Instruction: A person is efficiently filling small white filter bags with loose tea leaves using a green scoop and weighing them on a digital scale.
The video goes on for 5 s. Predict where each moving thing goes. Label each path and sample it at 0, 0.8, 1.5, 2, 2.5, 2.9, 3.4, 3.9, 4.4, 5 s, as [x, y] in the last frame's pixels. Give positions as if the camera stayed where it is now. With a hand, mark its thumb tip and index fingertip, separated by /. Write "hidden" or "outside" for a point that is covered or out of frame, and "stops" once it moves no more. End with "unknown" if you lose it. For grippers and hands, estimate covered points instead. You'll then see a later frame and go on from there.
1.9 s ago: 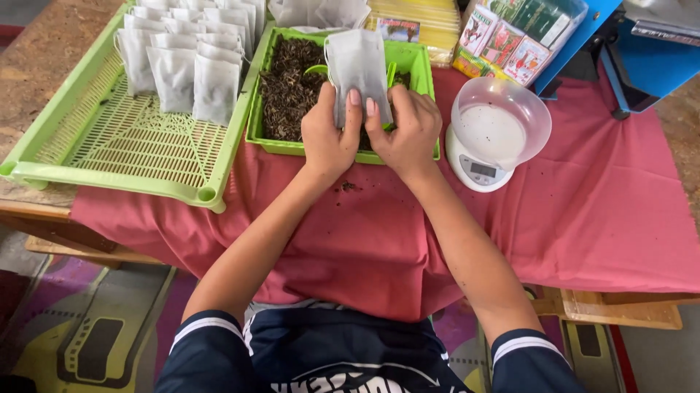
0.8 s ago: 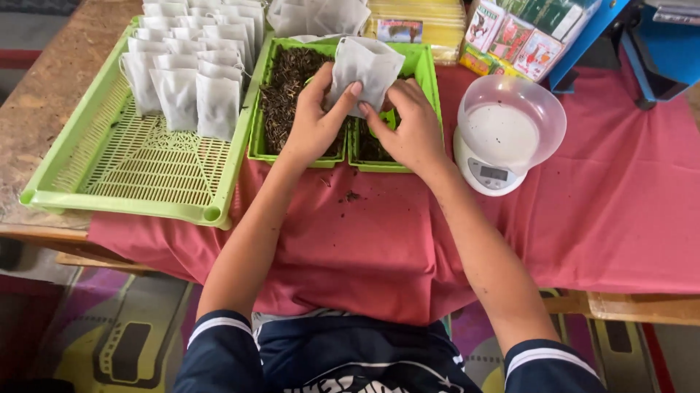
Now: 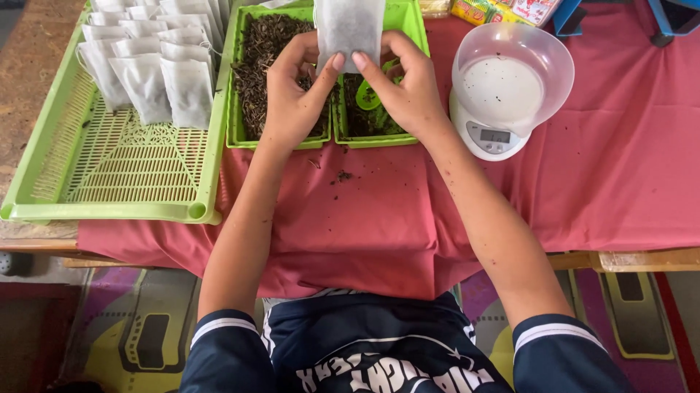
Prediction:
left hand: [339, 56]/[338, 40] [341, 64]/[333, 25] [339, 62]/[329, 33] [342, 70]/[331, 13] [337, 73]/[336, 34] [341, 66]/[336, 27] [339, 63]/[335, 33] [342, 61]/[337, 32] [339, 59]/[338, 52] [341, 67]/[328, 77]
right hand: [356, 56]/[358, 51] [360, 52]/[356, 45] [348, 66]/[356, 7] [353, 69]/[354, 33] [349, 69]/[363, 5] [352, 67]/[354, 28] [352, 65]/[378, 4] [348, 65]/[357, 43] [352, 62]/[350, 49] [361, 57]/[358, 55]

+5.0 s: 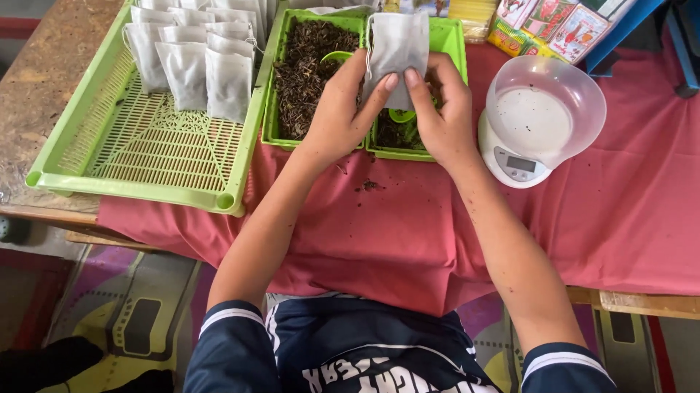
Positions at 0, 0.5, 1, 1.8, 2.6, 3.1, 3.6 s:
filled white filter bag: [397, 57] [407, 59] [158, 67] [142, 70] stops
left hand: [392, 80]/[375, 88] [397, 106]/[381, 126] [168, 103]/[155, 112] [137, 88]/[123, 84] [129, 91]/[125, 94] [138, 83]/[89, 53] outside
right hand: [410, 73]/[406, 70] [415, 81]/[420, 79] [171, 45]/[188, 51] [148, 50]/[152, 45] [152, 32]/[163, 27] unknown

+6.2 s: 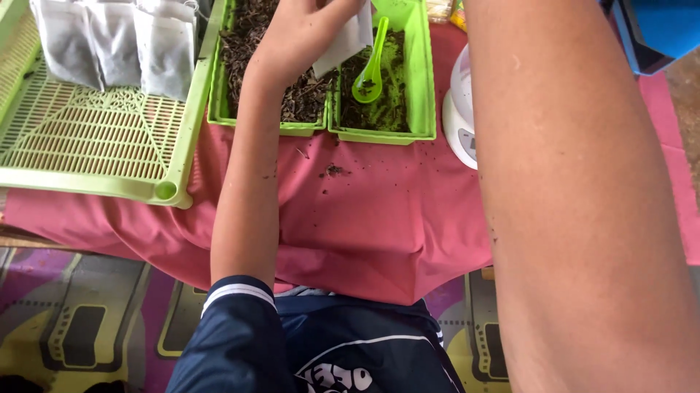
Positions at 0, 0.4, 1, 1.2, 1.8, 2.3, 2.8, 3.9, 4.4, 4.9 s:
white drawstring filter bag: [346, 42] [343, 23] [358, 27] [357, 29] [353, 27] [357, 24] [359, 23] [364, 32] [371, 23] [380, 21]
left hand: outside outside [345, 8]/[342, 8] [348, 7]/[351, 7] [359, 13]/[346, 16] [361, 25]/[354, 15] [356, 15]/[355, 12] [355, 14]/[370, 5] [352, 26]/outside [366, 22]/[373, 21]

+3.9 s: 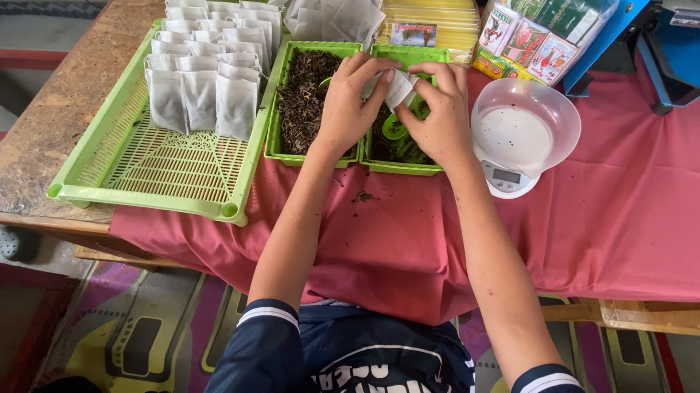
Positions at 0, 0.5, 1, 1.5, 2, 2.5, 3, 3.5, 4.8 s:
white drawstring filter bag: [396, 87] [402, 80] [409, 78] [392, 79] [391, 90] [396, 83] [392, 97] [397, 95] [288, 73]
green plastic scoop: [326, 81] [326, 81] [326, 81] [326, 81] [326, 81] [326, 81] [326, 81] [326, 81] [343, 76]
left hand: [387, 74]/[401, 66] [385, 83]/[398, 60] [397, 80]/[403, 79] [374, 63]/[375, 68] [390, 70]/[399, 72] [390, 71]/[385, 65] [392, 74]/[403, 54] [403, 85]/[405, 84] [274, 62]/[278, 60]
right hand: [396, 99]/[405, 91] [405, 92]/[412, 75] [426, 95]/[412, 95] [401, 90]/[409, 90] [408, 91]/[408, 85] [415, 91]/[417, 81] [414, 90]/[410, 85] [414, 93]/[410, 88] [351, 59]/[355, 70]

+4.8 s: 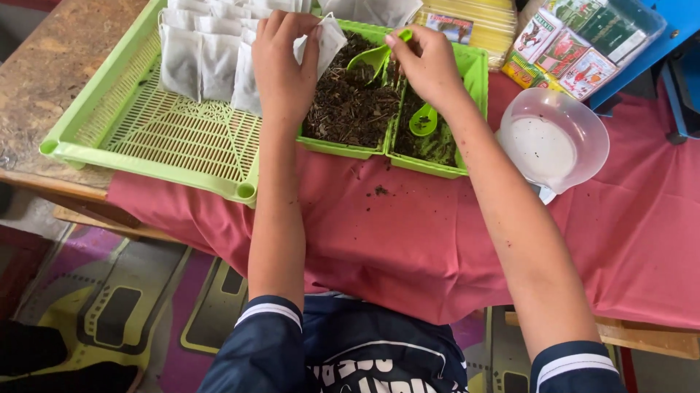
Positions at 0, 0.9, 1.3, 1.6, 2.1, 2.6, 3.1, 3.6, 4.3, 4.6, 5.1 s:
white drawstring filter bag: [326, 44] [319, 53] [322, 50] [325, 53] [327, 53] [328, 51] [327, 44] [350, 63] [350, 62] [357, 65] [361, 57]
green plastic scoop: [378, 56] [371, 50] [372, 51] [372, 58] [373, 60] [361, 68] [391, 48] [411, 47] [396, 45] [400, 46] [394, 40]
left hand: [312, 29]/[318, 27] [302, 40]/[304, 48] [304, 39]/[307, 44] [310, 42]/[314, 43] [313, 40]/[315, 43] [316, 40]/[319, 45] [311, 35]/[319, 36] [347, 48]/[354, 47] [357, 49]/[356, 51] [366, 52]/[367, 47] [377, 75]/[362, 21]
right hand: [389, 39]/[390, 52] [368, 7]/[368, 13] [377, 18]/[384, 22] [386, 27]/[389, 36] [385, 30]/[391, 44] [369, 45]/[383, 57] [400, 34]/[405, 45] [438, 18]/[441, 30] [410, 27]/[411, 44] [422, 26]/[421, 40] [416, 14]/[417, 11]

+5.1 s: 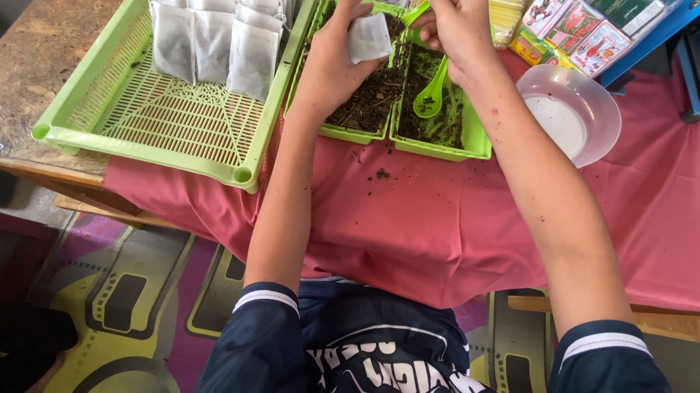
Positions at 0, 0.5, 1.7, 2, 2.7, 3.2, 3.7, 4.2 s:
white drawstring filter bag: [369, 38] [365, 42] [364, 35] [354, 36] [364, 41] [359, 38] [330, 32] [330, 32]
green plastic scoop: [409, 16] [392, 15] [380, 14] [370, 39] [387, 46] [435, 28] [401, 76] [376, 76]
left hand: [385, 57]/outside [383, 57]/[363, 2] [378, 40]/[359, 28] [376, 46]/[351, 37] [385, 56]/[366, 41] [375, 46]/[361, 30] [346, 21]/[331, 18] [347, 20]/[333, 13]
right hand: outside outside/[397, 15] [379, 3]/[386, 29] [370, 40]/[361, 30] [405, 61]/[391, 49] [472, 27]/[458, 18] [430, 39]/[416, 51] [389, 67]/[380, 66]

